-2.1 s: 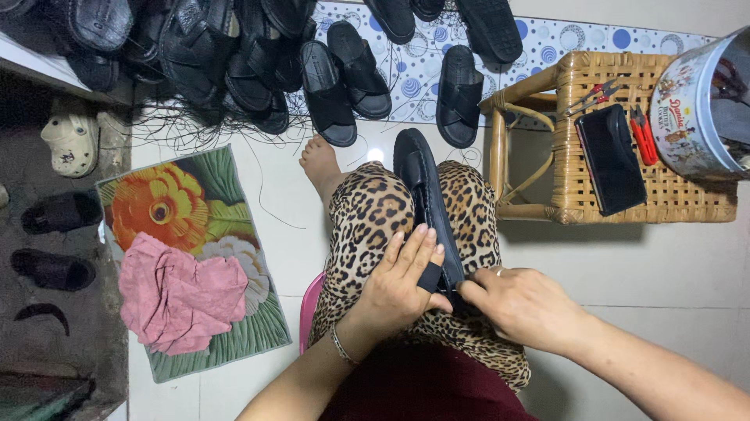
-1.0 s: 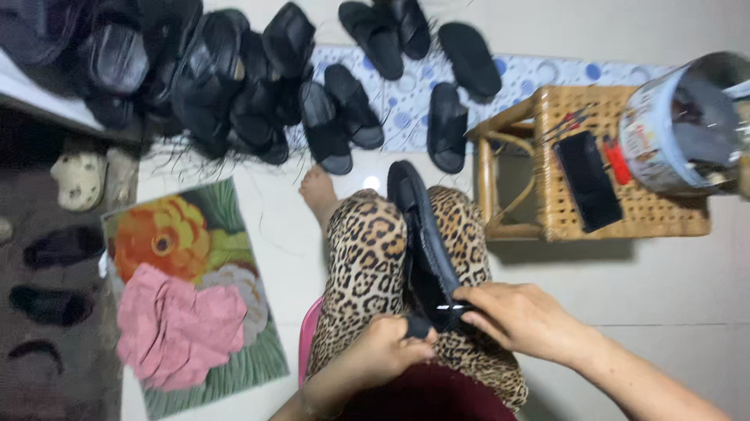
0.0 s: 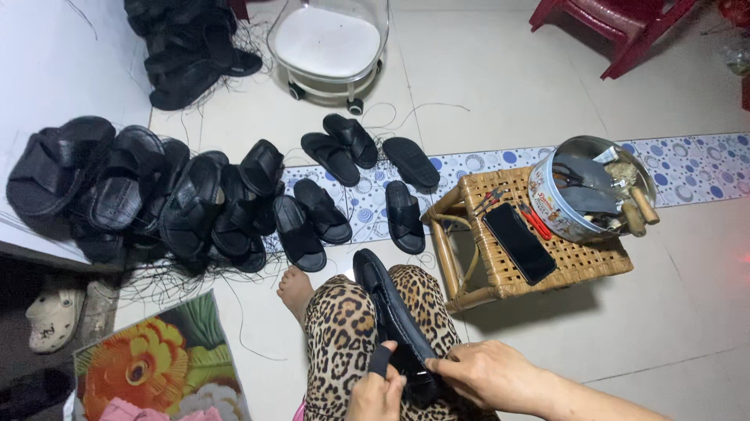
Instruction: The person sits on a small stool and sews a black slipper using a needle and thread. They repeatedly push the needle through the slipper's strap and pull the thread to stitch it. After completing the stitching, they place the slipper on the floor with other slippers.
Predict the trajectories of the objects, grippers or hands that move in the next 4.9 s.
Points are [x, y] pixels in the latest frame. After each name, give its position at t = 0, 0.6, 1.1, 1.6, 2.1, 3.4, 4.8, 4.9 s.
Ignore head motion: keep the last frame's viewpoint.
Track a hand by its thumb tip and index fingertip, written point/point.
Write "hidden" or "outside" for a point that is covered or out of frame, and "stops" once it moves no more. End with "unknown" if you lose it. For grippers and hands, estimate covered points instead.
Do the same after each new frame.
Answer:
wooden-handled sewing needle (awl): [438, 370] [434, 370] [434, 371] [436, 371] [501, 361] [471, 389] [449, 386] [456, 384]
left hand: [398, 377]/[391, 341] [418, 380]/[410, 343] [412, 379]/[403, 343] [422, 386]/[417, 347] [405, 373]/[410, 376] [400, 372]/[390, 402] [318, 343]/[354, 319] [267, 335]/[294, 325]
right hand: [446, 381]/[431, 364] [447, 378]/[427, 363] [448, 380]/[429, 362] [449, 381]/[427, 362] [493, 371]/[471, 349] [466, 385]/[468, 398] [437, 391]/[439, 396] [446, 391]/[461, 405]

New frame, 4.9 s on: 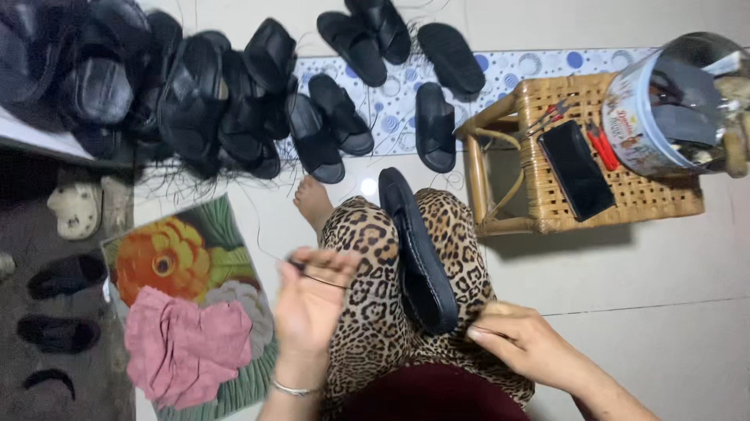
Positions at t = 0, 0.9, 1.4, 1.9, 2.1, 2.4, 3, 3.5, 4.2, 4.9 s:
black cross-strap slipper: [417, 250] [417, 250] [415, 244] [413, 237] [411, 236] [411, 237] [413, 247] stops
wooden-handled sewing needle (awl): [483, 325] [515, 282] [475, 304] [478, 304] [471, 302] [454, 301] [458, 304] [554, 300] [478, 329] [633, 222]
left hand: [281, 262]/[310, 253] [300, 312]/[299, 310] [441, 328]/[406, 269] [449, 322]/[414, 261] [451, 321]/[414, 260] [448, 320]/[413, 261] [422, 306]/[434, 302] [413, 302]/[420, 290] [403, 307]/[406, 321] [395, 357]/[368, 375]
right hand: [471, 332]/[485, 345] [505, 268]/[494, 222] [481, 318]/[452, 297] [508, 316]/[458, 298] [478, 316]/[456, 298] [458, 306]/[462, 299] [465, 313]/[459, 298] [565, 317]/[528, 283] [472, 325]/[482, 347] [611, 213]/[617, 196]

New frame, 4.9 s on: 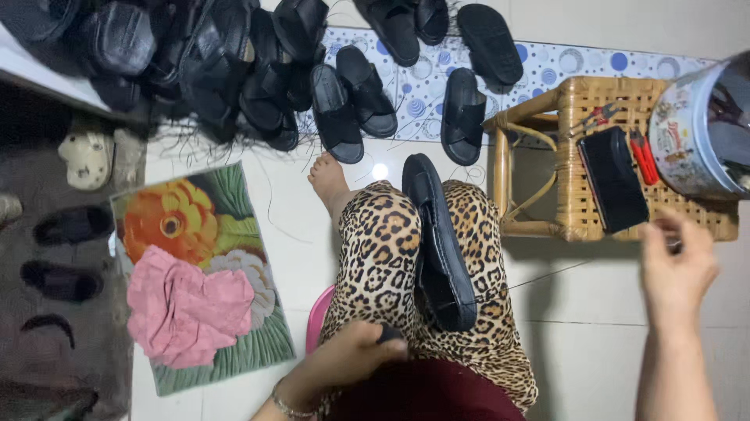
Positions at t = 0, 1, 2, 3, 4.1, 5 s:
wooden-handled sewing needle (awl): [673, 241] [507, 271] [486, 303] [467, 300] [470, 295] [491, 298]
left hand: [406, 348]/[377, 363] [370, 242]/[388, 245] [463, 325]/[434, 263] [464, 320]/[435, 258] [435, 301]/[433, 287] [477, 318]/[448, 250]
right hand: [649, 228]/[659, 212] [497, 258]/[483, 286] [495, 313]/[464, 295] [464, 307]/[474, 298] [472, 303]/[468, 289] [504, 309]/[466, 288]

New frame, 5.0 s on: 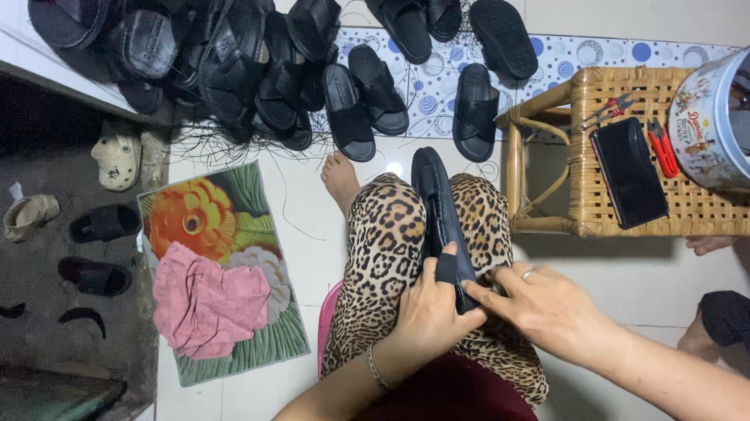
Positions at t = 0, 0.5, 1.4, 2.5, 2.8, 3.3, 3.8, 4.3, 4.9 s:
black cross-strap slipper: [443, 227] [444, 227] [444, 227] [432, 241] [430, 240] [429, 238] [428, 234] [434, 241] [433, 249]
wooden-handled sewing needle (awl): [495, 291] [506, 282] hidden [445, 312] [437, 312] [440, 312] [441, 304] [458, 300] [463, 309]
left hand: [479, 311]/[452, 243] [483, 313]/[438, 245] [413, 298]/[401, 307] [413, 319]/[382, 332] [413, 325]/[383, 335] [423, 323]/[393, 328] [430, 317]/[400, 328] [399, 309]/[386, 299] [387, 326]/[397, 318]
right hand: [508, 303]/[469, 281] [512, 298]/[491, 262] outside [450, 328]/[428, 302] [444, 327]/[420, 302] [436, 319]/[421, 300] [439, 307]/[433, 295] [450, 310]/[450, 278] [453, 320]/[452, 286]

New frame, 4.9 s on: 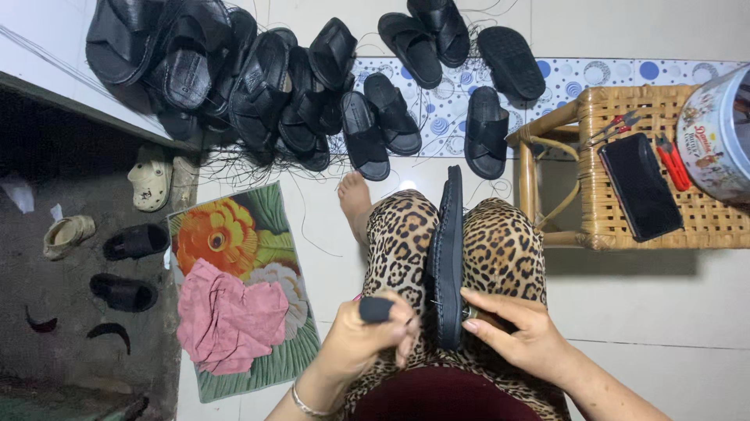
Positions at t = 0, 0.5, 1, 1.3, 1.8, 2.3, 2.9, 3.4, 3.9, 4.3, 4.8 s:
black cross-strap slipper: [448, 257] [449, 262] [450, 256] [450, 254] [452, 256] [448, 249] [449, 254] [452, 256] [472, 245] [485, 221] [498, 202]
wooden-handled sewing needle (awl): [478, 315] [481, 335] [488, 337] [522, 337] [512, 340] [742, 366] [522, 344] [558, 342] [523, 303] [572, 303] [573, 299]
left hand: [405, 328]/[414, 321] [435, 335]/[443, 308] [452, 337]/[435, 276] [468, 339]/[430, 266] [463, 336]/[437, 276] [475, 330]/[419, 268] [464, 333]/[436, 282] [477, 345]/[444, 282] [419, 303]/[420, 281] [383, 285]/[393, 276] [394, 285]/[403, 276]
right hand: [468, 326]/[466, 293] [485, 343]/[464, 312] [504, 357]/[481, 316] [514, 341]/[504, 298] [520, 320]/[514, 344] [619, 350]/[601, 336] [541, 343]/[521, 367] [570, 325]/[561, 355] [492, 299]/[507, 255] [568, 285]/[549, 238] [577, 283]/[561, 229]

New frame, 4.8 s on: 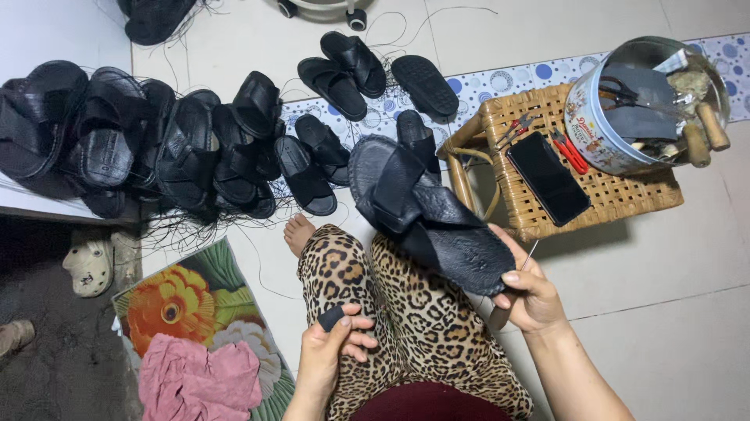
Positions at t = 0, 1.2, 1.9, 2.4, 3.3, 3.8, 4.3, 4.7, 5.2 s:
black cross-strap slipper: [429, 218] [381, 293] [351, 276] [350, 276] [375, 270] [385, 262] [392, 236] [468, 81] [424, 76]
wooden-handled sewing needle (awl): [509, 295] [494, 296] [490, 241] [495, 262] [474, 241] [507, 274] [476, 281] [499, 162] [459, 231]
left hand: [348, 318]/[358, 307] [280, 290]/[318, 259] [280, 285]/[294, 261] [285, 284]/[295, 262] [253, 290]/[301, 253] [260, 287]/[313, 251] [276, 286]/[310, 256] [294, 277]/[312, 253] [326, 277]/[320, 258]
right hand: [507, 279]/[487, 231] [471, 273]/[460, 271] [475, 257]/[478, 261] [501, 219]/[495, 222] [463, 209]/[459, 210] [491, 232]/[485, 222] [460, 242]/[447, 226] [503, 115]/[499, 113] [446, 198]/[440, 195]

